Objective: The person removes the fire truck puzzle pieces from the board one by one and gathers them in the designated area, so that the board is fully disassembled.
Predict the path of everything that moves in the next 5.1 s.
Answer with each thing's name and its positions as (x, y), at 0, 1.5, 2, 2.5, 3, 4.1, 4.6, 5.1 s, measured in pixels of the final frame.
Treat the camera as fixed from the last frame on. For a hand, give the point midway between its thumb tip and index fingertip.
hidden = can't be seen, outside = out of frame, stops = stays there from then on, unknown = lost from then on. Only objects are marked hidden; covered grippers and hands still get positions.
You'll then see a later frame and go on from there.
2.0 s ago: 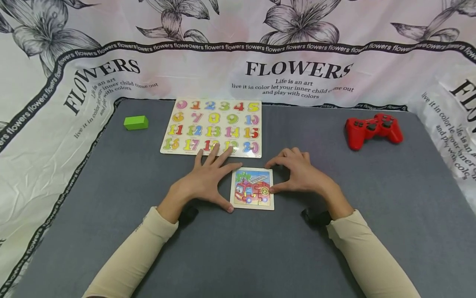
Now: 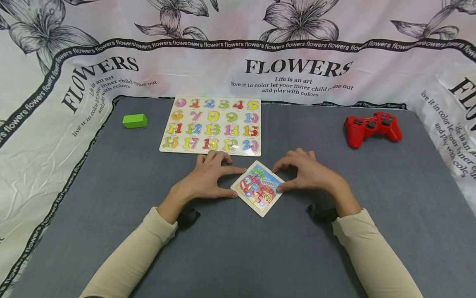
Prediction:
green and blue corner jigsaw piece: (257, 171) (258, 172) (257, 171) (258, 171) (258, 171) (258, 170) (258, 168) (269, 156)
right hand: (278, 182) (263, 172) (262, 173) (265, 173) (264, 172) (263, 171) (262, 167) (272, 153)

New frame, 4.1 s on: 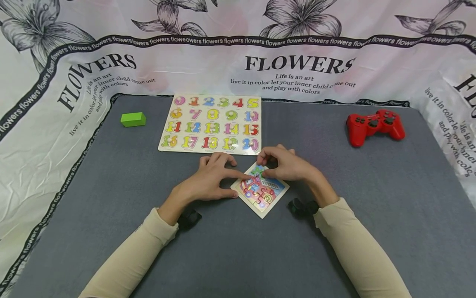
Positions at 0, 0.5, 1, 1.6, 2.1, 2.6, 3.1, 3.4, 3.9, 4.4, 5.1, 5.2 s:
green and blue corner jigsaw piece: (258, 170) (258, 168) (269, 156) (287, 131) (285, 124) stops
left hand: (248, 185) (248, 185) (248, 186) (248, 186) (248, 187) (248, 187) (248, 187) (248, 187) (249, 187) (248, 189) (248, 197) (248, 196)
right hand: (264, 170) (262, 167) (273, 152) (290, 127) (288, 120) (288, 124) (287, 122) (289, 119) (281, 168) (281, 176) (279, 168) (276, 168)

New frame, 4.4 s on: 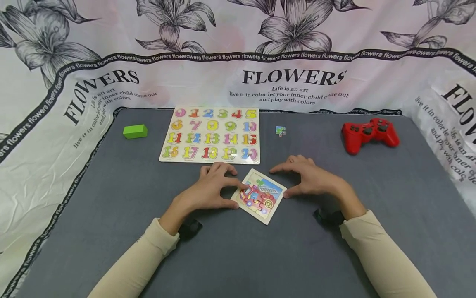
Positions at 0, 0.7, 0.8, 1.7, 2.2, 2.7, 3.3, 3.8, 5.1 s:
blue edge jigsaw piece with green tab: (263, 185) (263, 185) (263, 185) (259, 180) (258, 180) (257, 180) (259, 180) (260, 179) (261, 173)
right hand: (280, 183) (277, 175) (274, 175) (261, 180) (261, 181) (262, 181) (262, 181) (262, 182) (264, 173)

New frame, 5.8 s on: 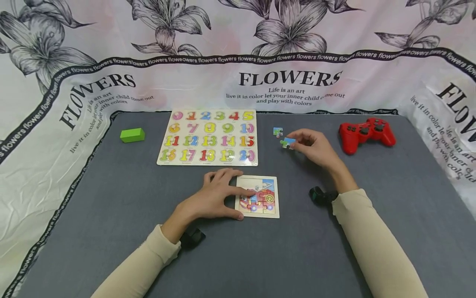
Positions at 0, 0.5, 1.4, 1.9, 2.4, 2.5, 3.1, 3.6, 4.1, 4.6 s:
blue edge jigsaw piece with green tab: (288, 142) (293, 132) stops
right hand: (292, 141) (297, 131) (299, 133) (299, 132) (299, 131) (299, 131) (286, 149) (271, 182) (269, 191) (269, 192)

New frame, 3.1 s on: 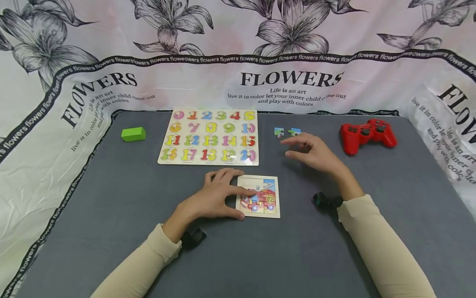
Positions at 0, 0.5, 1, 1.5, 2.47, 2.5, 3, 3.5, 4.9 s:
blue corner jigsaw piece with red tab: (269, 185) (269, 185) (270, 185) (270, 185) (270, 184) (270, 184) (271, 183) (273, 178) (311, 141)
right hand: (287, 149) (272, 182) (270, 191) (270, 192) (269, 188) (269, 188) (271, 186) (273, 180) (311, 141)

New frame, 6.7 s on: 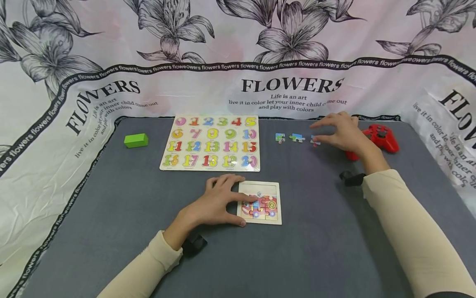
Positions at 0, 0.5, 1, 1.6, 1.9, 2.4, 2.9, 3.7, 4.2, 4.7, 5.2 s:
left hand: (255, 210) (255, 209) (256, 209) (256, 209) (253, 203) (250, 200) (249, 200) (251, 196) (250, 195) stops
right hand: (316, 135) (303, 148) (270, 190) (267, 197) (267, 197) (267, 197) (266, 197) (257, 199) stops

